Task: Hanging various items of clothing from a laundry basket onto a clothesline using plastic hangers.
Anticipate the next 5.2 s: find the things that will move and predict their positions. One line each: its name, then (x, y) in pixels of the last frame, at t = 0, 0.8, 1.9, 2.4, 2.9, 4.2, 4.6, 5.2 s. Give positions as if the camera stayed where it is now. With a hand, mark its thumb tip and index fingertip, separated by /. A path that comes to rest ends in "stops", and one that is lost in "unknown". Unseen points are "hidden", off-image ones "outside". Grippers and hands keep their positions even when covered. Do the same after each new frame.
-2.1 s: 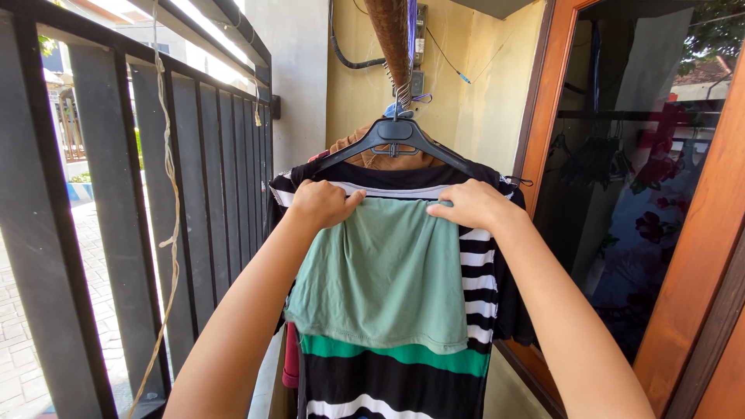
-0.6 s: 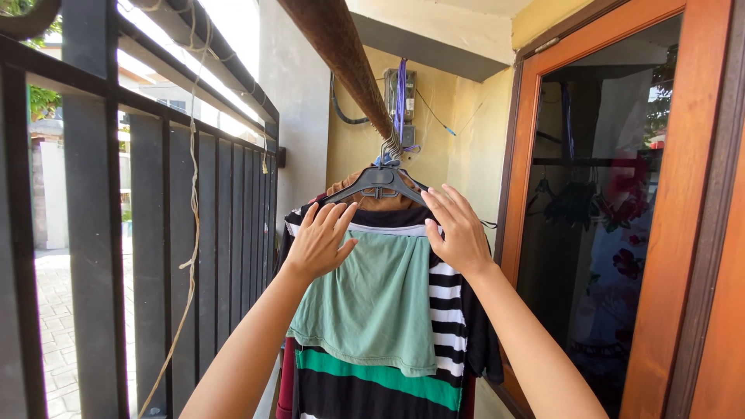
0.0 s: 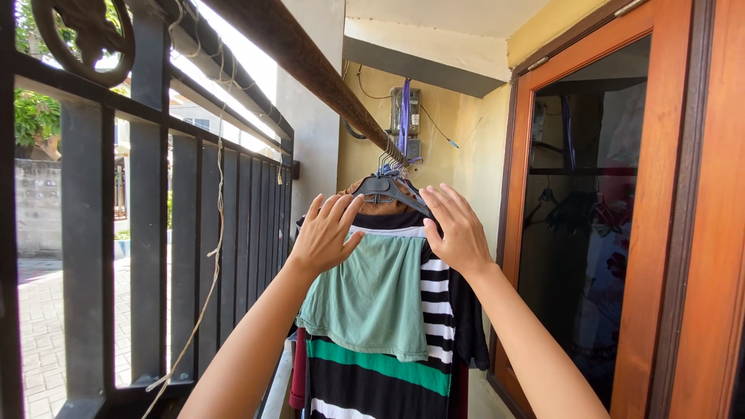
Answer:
left hand: (363, 233)/(359, 195) (375, 272)/(372, 225) (364, 364)/(351, 309) outside/(349, 371) outside outside outside outside
right hand: (428, 220)/(423, 189) (436, 262)/(433, 225) (393, 353)/(393, 316) (389, 410)/(393, 370) outside outside outside outside

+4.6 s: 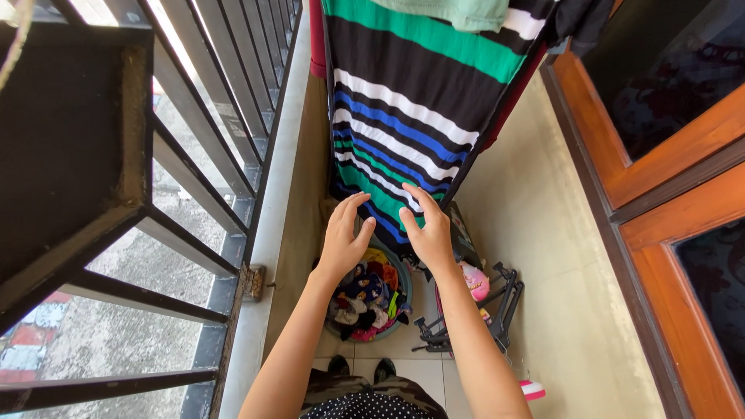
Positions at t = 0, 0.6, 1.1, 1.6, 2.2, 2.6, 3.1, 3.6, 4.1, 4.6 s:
black shirt with neon green collar: (392, 303) (392, 303) (392, 303) (392, 303) (392, 303) (392, 303) (392, 303) (400, 293) (387, 283) (385, 277)
left hand: (373, 219)/(366, 196) (366, 236)/(362, 217) (360, 261)/(357, 245) (351, 278)/(348, 266) (353, 287)/(350, 277) (355, 293)/(353, 284) (363, 293)/(360, 284) (373, 300)/(369, 287) (376, 303)/(372, 289) (375, 305)/(371, 295)
right hand: (403, 209)/(406, 186) (395, 228)/(397, 211) (392, 258)/(392, 243) (382, 278)/(384, 267) (384, 288)/(384, 278) (383, 293)/(383, 284) (387, 297)/(388, 287) (396, 298)/(405, 288) (391, 289)/(390, 289) (396, 280)/(394, 279)

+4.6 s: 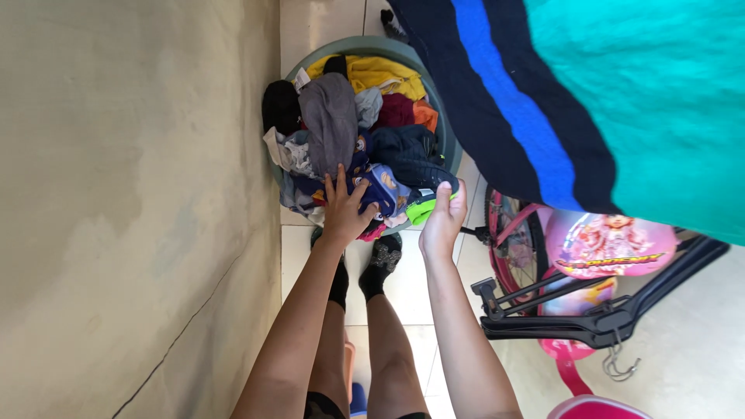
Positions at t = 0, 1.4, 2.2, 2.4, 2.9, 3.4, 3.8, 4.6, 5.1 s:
black shirt with neon green collar: (417, 169) (430, 209) outside hidden hidden hidden hidden hidden hidden
left hand: (376, 208)/(368, 181) (364, 176)/(356, 156) outside/(199, 400) unknown
right hand: (446, 182)/(439, 177) (590, 327)/(565, 319) outside unknown

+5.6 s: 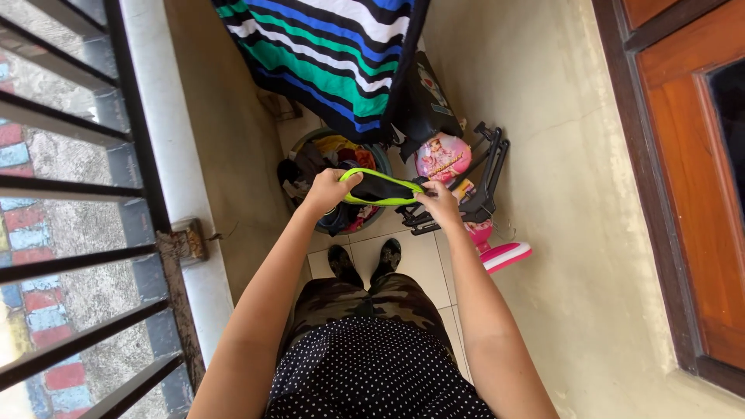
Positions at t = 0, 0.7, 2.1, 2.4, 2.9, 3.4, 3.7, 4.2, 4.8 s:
black shirt with neon green collar: (367, 194) (362, 166) (357, 144) (359, 145) (361, 149) (363, 152) (361, 163) (353, 182) (349, 198)
black plastic hanger: hidden hidden (375, 115) (374, 116) (377, 114) (383, 119) (392, 123) (409, 126) (456, 132)
left hand: (359, 179)/(352, 186) (368, 159)/(364, 155) (356, 134)/(360, 117) (358, 134)/(361, 116) (357, 137)/(360, 118) (360, 137)/(362, 120) (357, 148)/(358, 130) (354, 161)/(348, 161) (348, 159)/(344, 151)
right hand: (415, 194)/(422, 185) (407, 169)/(408, 161) (378, 129)/(378, 117) (379, 129)/(380, 115) (388, 127)/(389, 116) (400, 139)/(403, 134) (408, 151)/(413, 151) (432, 161)/(438, 166) (495, 178)/(495, 186)

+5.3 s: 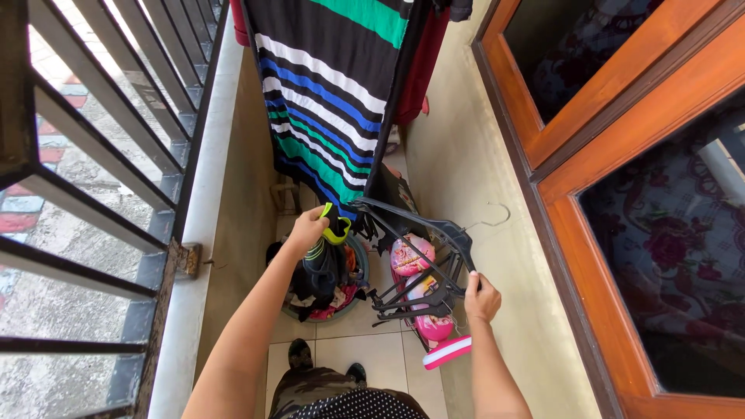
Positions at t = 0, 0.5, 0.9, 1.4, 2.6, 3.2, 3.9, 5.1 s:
black shirt with neon green collar: (325, 256) (303, 249) (300, 248) (300, 252) (306, 247) (314, 235) (321, 233) (318, 241)
black plastic hanger: (433, 235) (421, 225) (385, 211) (344, 200) (338, 183) (317, 180) (328, 186) (328, 180)
left hand: (328, 219)/(332, 208) (297, 205)/(301, 191) (296, 200)/(302, 188) (314, 200)/(324, 185) (310, 190)/(303, 182) (280, 191)/(275, 188) (297, 194)/(292, 186) (290, 203)/(276, 174)
right hand: (474, 270)/(474, 274) (465, 249)/(466, 254) (436, 225)/(445, 235) (390, 210)/(399, 218) (348, 211)/(351, 211) (399, 198)/(394, 192) (390, 186)/(391, 179) (376, 188)/(381, 189)

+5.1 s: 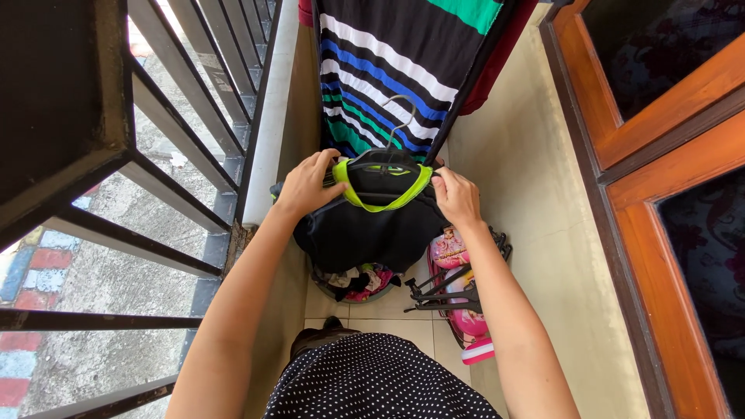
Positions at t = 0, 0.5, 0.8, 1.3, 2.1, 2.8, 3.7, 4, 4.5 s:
black shirt with neon green collar: (372, 225) (373, 218) (369, 213) (354, 222) (359, 228) (361, 226) (355, 224) (358, 231) (359, 239)
black plastic hanger: (387, 164) (398, 157) (398, 153) (372, 176) (362, 194) (349, 208) (336, 225) (335, 239) (336, 247)
left hand: (349, 186)/(337, 155) (304, 154)/(300, 159) (303, 157)/(299, 156) (309, 162)/(310, 159) (339, 207)/(326, 207) (332, 228)/(323, 236) (323, 238)/(317, 244) (326, 247)/(322, 251) (329, 253)/(327, 250)
right hand: (434, 175)/(438, 176) (448, 169)/(451, 170) (446, 168)/(450, 169) (421, 186)/(426, 186) (412, 192)/(412, 182) (405, 221)/(403, 212) (388, 243)/(387, 238) (389, 255)/(388, 250) (390, 270)/(389, 267)

